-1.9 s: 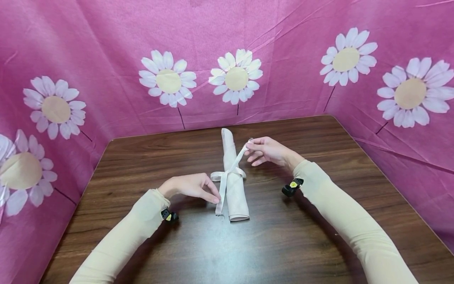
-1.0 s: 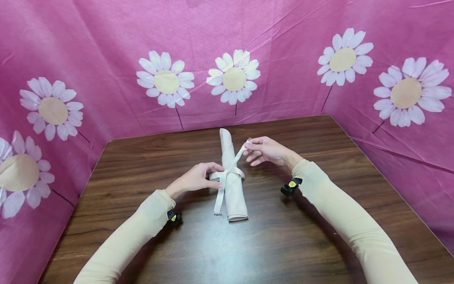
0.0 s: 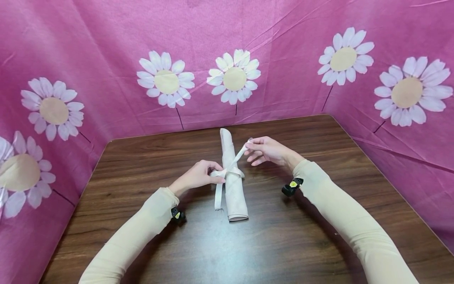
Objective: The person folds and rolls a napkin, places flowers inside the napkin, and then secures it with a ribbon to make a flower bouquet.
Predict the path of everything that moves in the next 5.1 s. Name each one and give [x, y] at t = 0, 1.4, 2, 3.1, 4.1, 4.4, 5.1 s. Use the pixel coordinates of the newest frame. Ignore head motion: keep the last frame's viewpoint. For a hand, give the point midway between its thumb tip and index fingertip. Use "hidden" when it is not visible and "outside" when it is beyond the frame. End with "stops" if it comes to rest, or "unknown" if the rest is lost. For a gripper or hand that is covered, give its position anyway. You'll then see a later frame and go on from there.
cream fabric ribbon: [229, 170] [231, 166] stops
left hand: [228, 179] [228, 169] [228, 166] [227, 163] [220, 159] [223, 161] [221, 172]
right hand: [250, 148] [252, 148] [254, 149] [256, 149] [257, 149] [258, 149] [266, 150]

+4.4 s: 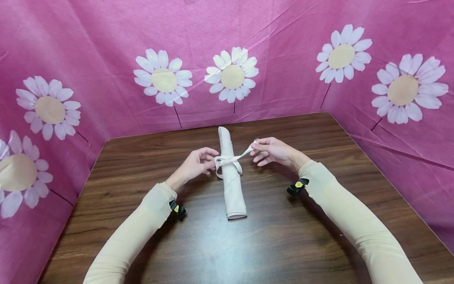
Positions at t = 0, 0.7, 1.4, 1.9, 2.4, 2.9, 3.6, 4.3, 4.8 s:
cream fabric ribbon: [230, 160] [230, 162] [231, 167] [232, 167] [230, 169] stops
left hand: [221, 160] [219, 171] [210, 175] [205, 176] [194, 175] [210, 167] [228, 166] [226, 170] [224, 172]
right hand: [256, 148] [264, 148] [281, 151] [290, 153] [290, 157] [283, 150] [241, 172] stops

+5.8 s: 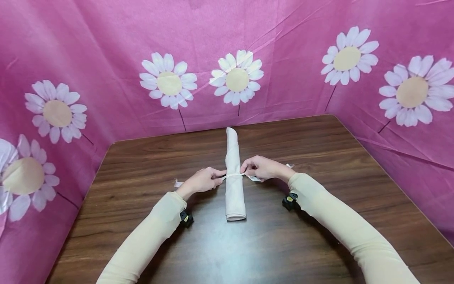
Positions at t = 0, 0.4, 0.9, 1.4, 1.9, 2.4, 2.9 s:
left hand: [230, 177] [230, 177] [225, 192] [230, 206] [235, 205] [228, 209] [234, 220]
right hand: [250, 176] [249, 176] [251, 171] [251, 187] [256, 198] [268, 214] [267, 211]

